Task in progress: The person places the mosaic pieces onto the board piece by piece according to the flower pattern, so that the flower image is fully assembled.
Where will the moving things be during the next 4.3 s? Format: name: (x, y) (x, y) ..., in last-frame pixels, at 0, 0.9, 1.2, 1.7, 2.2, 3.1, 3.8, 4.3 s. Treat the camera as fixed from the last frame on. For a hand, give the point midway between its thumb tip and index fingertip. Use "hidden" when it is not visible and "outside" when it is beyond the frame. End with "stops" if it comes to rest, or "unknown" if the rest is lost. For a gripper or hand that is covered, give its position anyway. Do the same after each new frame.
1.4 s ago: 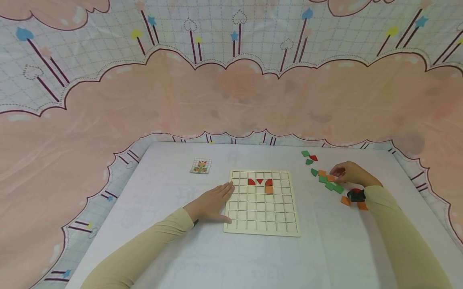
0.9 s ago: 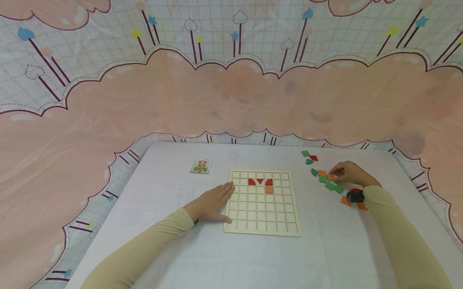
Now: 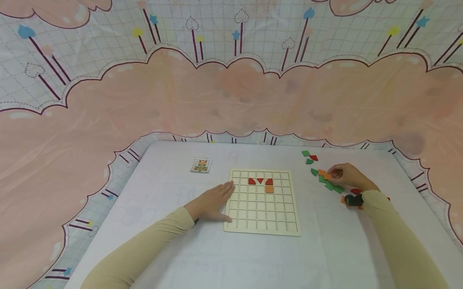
orange square tile: (327, 176) (287, 178) (273, 182) (262, 187) stops
right hand: (323, 179) (283, 180) (270, 183) (258, 188) (257, 189) (290, 179) (338, 186) (342, 196)

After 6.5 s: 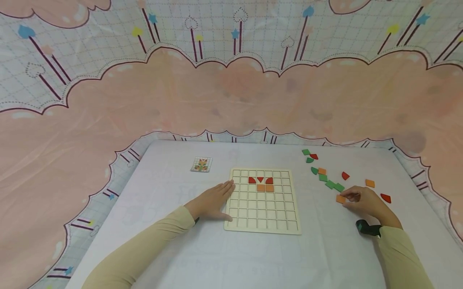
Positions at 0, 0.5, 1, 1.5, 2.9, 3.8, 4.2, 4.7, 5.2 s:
orange square tile: (341, 199) (339, 197) (319, 187) (288, 184) (253, 186) stops
right hand: (335, 202) (335, 199) (315, 188) (283, 184) (249, 187) (250, 187) (270, 180) (313, 170) (321, 169)

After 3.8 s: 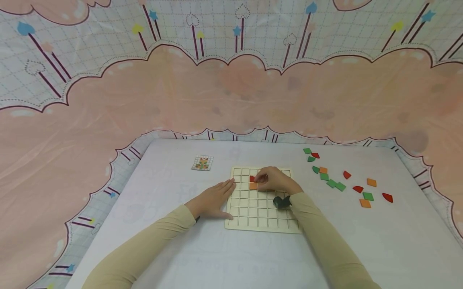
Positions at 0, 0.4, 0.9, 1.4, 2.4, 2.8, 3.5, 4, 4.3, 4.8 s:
orange square tile: (323, 170) (323, 170) (323, 170) (323, 170) (324, 169) (323, 170) (324, 169) (322, 169) (313, 170) (287, 176)
right hand: (251, 186) (271, 179) (314, 170) (323, 168) (319, 171) (319, 171) (319, 170) (317, 172) (308, 172) (283, 177)

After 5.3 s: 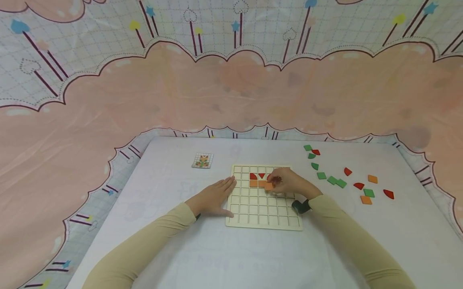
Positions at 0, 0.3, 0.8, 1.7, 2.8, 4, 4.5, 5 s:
right hand: (264, 188) (259, 191) (257, 192) (260, 191) (312, 164) (307, 168) stops

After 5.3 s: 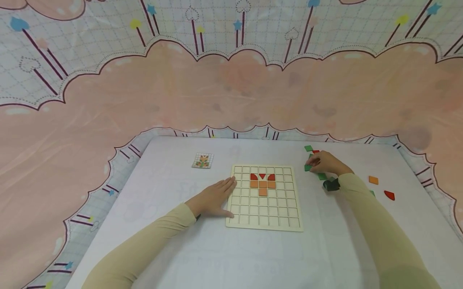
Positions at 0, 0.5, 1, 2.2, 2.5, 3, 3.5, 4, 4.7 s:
green quarter-circle tile: (307, 168) (307, 168) (308, 168) (274, 189) (272, 191) stops
right hand: (304, 169) (304, 169) (304, 169) (270, 189) (268, 192) stops

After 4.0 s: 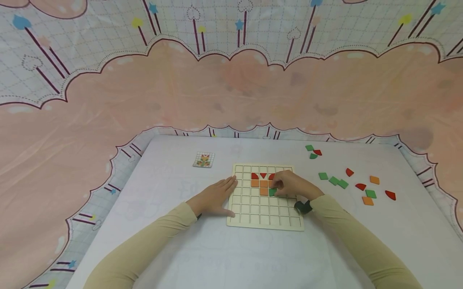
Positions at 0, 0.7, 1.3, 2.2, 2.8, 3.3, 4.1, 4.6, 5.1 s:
right hand: (268, 193) (267, 193) (270, 191) (295, 167) (309, 154) (308, 160) (303, 161) stops

